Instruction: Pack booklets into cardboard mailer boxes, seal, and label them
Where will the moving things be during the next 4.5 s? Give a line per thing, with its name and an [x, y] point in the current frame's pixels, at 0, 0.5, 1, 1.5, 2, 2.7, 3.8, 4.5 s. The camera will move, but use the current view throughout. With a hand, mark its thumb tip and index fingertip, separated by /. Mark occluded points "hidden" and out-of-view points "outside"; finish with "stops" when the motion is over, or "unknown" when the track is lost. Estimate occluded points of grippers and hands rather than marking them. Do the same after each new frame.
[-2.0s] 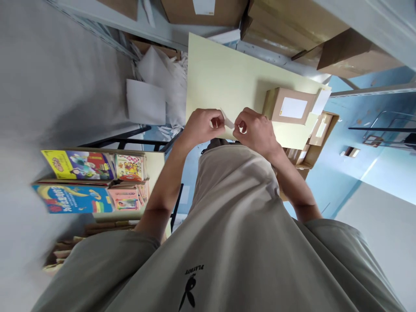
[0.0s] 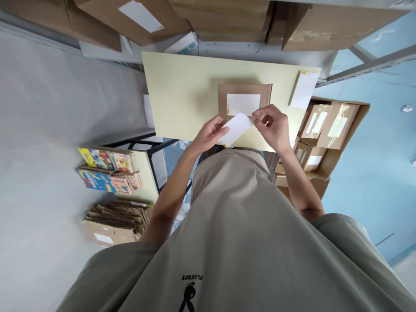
small cardboard mailer box: [244, 101] [244, 101] [244, 101] [244, 101] [257, 108] [257, 107] [254, 108] [240, 110]
white adhesive shipping label: [235, 129] [244, 133] [226, 130] [242, 104] [247, 111] [244, 116] [239, 121] [239, 113]
left hand: [231, 128]/[225, 129] [244, 140]/[237, 130] [223, 128]/[219, 117] [232, 105]/[223, 89] [236, 104]/[230, 97] [247, 111]/[239, 108] [246, 130]/[244, 106] [227, 111]/[220, 113]
right hand: [248, 115]/[251, 116] [253, 133]/[256, 133] [247, 146]/[250, 149] [253, 100]/[256, 103] [243, 105]/[251, 112] [250, 118]/[249, 120] [265, 130]/[266, 130] [261, 125]/[261, 129]

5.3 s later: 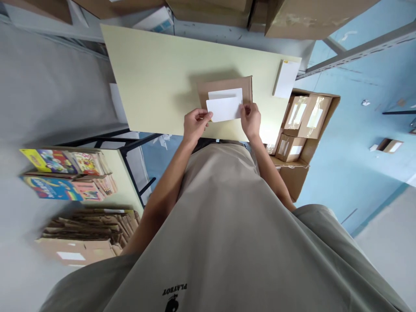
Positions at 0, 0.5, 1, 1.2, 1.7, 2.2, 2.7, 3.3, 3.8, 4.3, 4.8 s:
white adhesive shipping label: [224, 109] [224, 100] [224, 100] [223, 100] [225, 101] [224, 100] [226, 98] [226, 100] [222, 95] [224, 96] [223, 98]
left hand: [216, 109]/[207, 114] [217, 99]/[209, 105] [214, 102]/[209, 105] [214, 102]/[209, 104] [215, 110]/[211, 106] [214, 110]/[212, 106] [218, 109]/[211, 101] [217, 110]/[211, 103] [216, 108]/[206, 106] [216, 111]/[201, 107] [211, 112]/[199, 103]
right hand: [241, 100]/[241, 108] [241, 92]/[240, 99] [241, 91]/[239, 99] [241, 92]/[240, 99] [231, 112]/[230, 103] [226, 111]/[227, 98] [217, 111]/[217, 97] [221, 121]/[218, 111] [210, 109]/[209, 96] [210, 115]/[207, 102] [233, 122]/[226, 111]

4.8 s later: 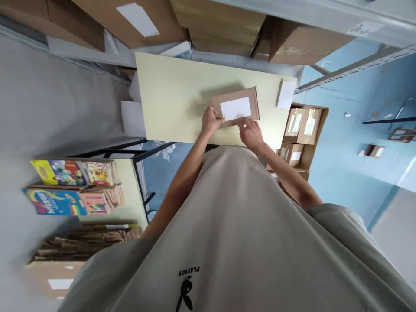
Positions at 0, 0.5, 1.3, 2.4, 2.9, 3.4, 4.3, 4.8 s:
small cardboard mailer box: [235, 107] [230, 106] [228, 120] [226, 121] [238, 128] [276, 140] [291, 130] [290, 125]
left hand: [224, 121]/[215, 113] [210, 128]/[210, 117] [205, 100]/[204, 99] [204, 109]/[202, 111] [221, 121]/[220, 123] [264, 126]/[259, 124] [294, 116]/[295, 114] [294, 112]/[294, 114]

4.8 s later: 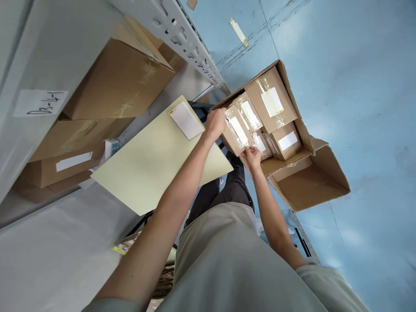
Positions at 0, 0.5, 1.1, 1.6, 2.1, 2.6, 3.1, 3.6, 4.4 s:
small cardboard mailer box: [235, 133] [237, 121] [233, 120] [233, 119] [232, 122] [231, 124] [230, 130] [230, 130] hidden
right hand: [244, 143]/[247, 149] [248, 138]/[248, 143] [240, 136]/[246, 139] [238, 140]/[241, 142] [237, 141]/[241, 142] [234, 138]/[239, 140] [237, 160]/[241, 143] [125, 280]/[105, 259] outside/[130, 302]

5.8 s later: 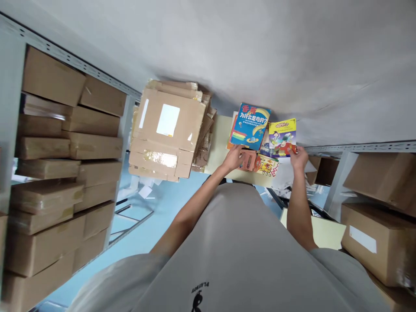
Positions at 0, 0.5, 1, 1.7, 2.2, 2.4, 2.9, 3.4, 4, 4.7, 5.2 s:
yellow and purple cartoon booklet: [283, 138] [242, 130] [201, 128] [195, 126] [255, 184] [281, 225] [336, 292] [343, 299] [360, 311] [345, 297] [345, 310]
left hand: [243, 154]/[246, 147] [222, 149]/[223, 135] [178, 137]/[180, 131] [177, 136]/[179, 131] [239, 183]/[239, 180] [270, 219]/[263, 212] [331, 290]/[320, 270] [344, 304]/[329, 281] outside/[345, 305] outside/[339, 288] outside
right hand: [287, 147]/[291, 149] [245, 151]/[251, 149] [195, 139]/[209, 144] [193, 139]/[207, 142] [248, 211]/[251, 209] [276, 254]/[270, 244] outside/[317, 307] outside/[325, 308] outside/[358, 306] outside/[350, 304] outside/[342, 306]

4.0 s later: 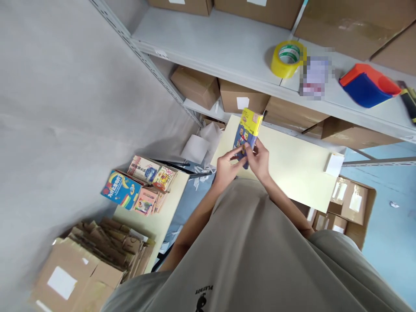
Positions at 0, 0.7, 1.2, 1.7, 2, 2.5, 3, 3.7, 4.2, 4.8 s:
yellow and purple cartoon booklet: [247, 136] [239, 145] [248, 148] [251, 153] [248, 150] [246, 143] [256, 152] [249, 161] [245, 145] [242, 148]
left hand: [248, 156]/[242, 148] [230, 148]/[230, 149] [250, 162]/[244, 149] [239, 157]/[235, 154] [232, 151]/[231, 149] [244, 157]/[238, 148] [236, 154]/[234, 144] [233, 161]/[227, 160] [229, 155]/[221, 153] [227, 150]/[227, 152]
right hand: [242, 143]/[242, 137] [253, 145]/[250, 140] [251, 148]/[249, 148] [260, 152]/[255, 151] [256, 150]/[256, 143] [243, 158]/[245, 144] [260, 157]/[256, 152] [261, 160]/[261, 155] [262, 153]/[263, 137] [255, 153]/[256, 155]

